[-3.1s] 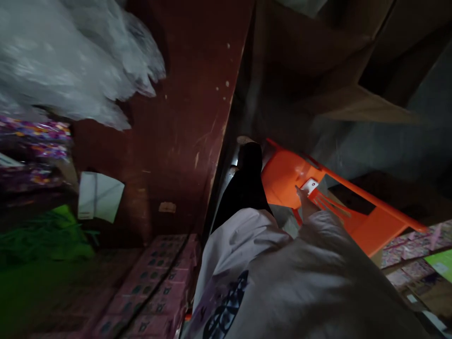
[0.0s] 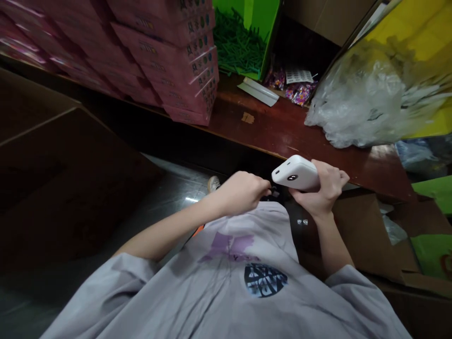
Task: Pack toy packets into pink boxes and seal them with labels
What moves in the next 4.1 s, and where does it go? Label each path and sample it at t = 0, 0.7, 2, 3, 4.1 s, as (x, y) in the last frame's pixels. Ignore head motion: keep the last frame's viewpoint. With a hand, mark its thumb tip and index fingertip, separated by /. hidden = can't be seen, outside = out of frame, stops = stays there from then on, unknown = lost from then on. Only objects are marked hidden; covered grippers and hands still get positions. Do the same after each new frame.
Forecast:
white power bank: (295, 174) (290, 171) (294, 163) (272, 176) (273, 182)
black charging cable with plug: (272, 190) (268, 165) (269, 155) (265, 163) (264, 167)
left hand: (265, 189)/(265, 193) (261, 164)/(258, 167) (260, 151)/(267, 154) (261, 159)/(267, 164) (255, 168)/(266, 169)
right hand: (293, 179)/(309, 158) (291, 180)/(301, 160) (286, 174)/(298, 158) (266, 191)/(271, 170) (267, 194)/(270, 175)

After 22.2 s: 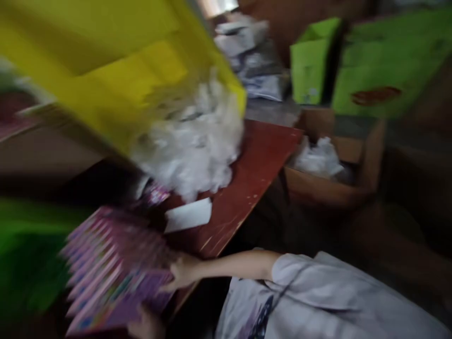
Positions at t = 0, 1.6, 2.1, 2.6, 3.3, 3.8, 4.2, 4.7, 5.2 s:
batch of pink toy boxes: hidden (139, 259) (125, 268) (86, 293) (79, 294) stops
white label sheet: (189, 215) (189, 215) (189, 215) (189, 215) (155, 247) (147, 316) (160, 311) (148, 321) (147, 316)

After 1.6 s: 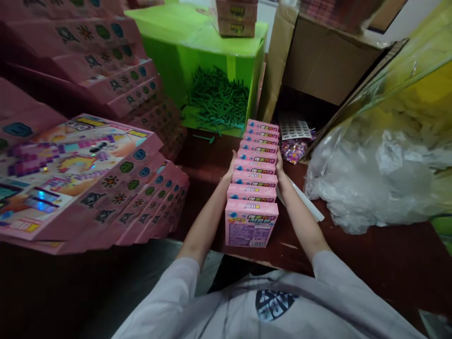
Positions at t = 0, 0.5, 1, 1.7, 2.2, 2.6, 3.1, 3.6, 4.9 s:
batch of pink toy boxes: (255, 179) (256, 181) (258, 188) stops
white label sheet: (305, 202) (305, 202) (305, 202) (313, 227) (279, 276) (266, 265) (260, 263) (263, 260) (270, 273)

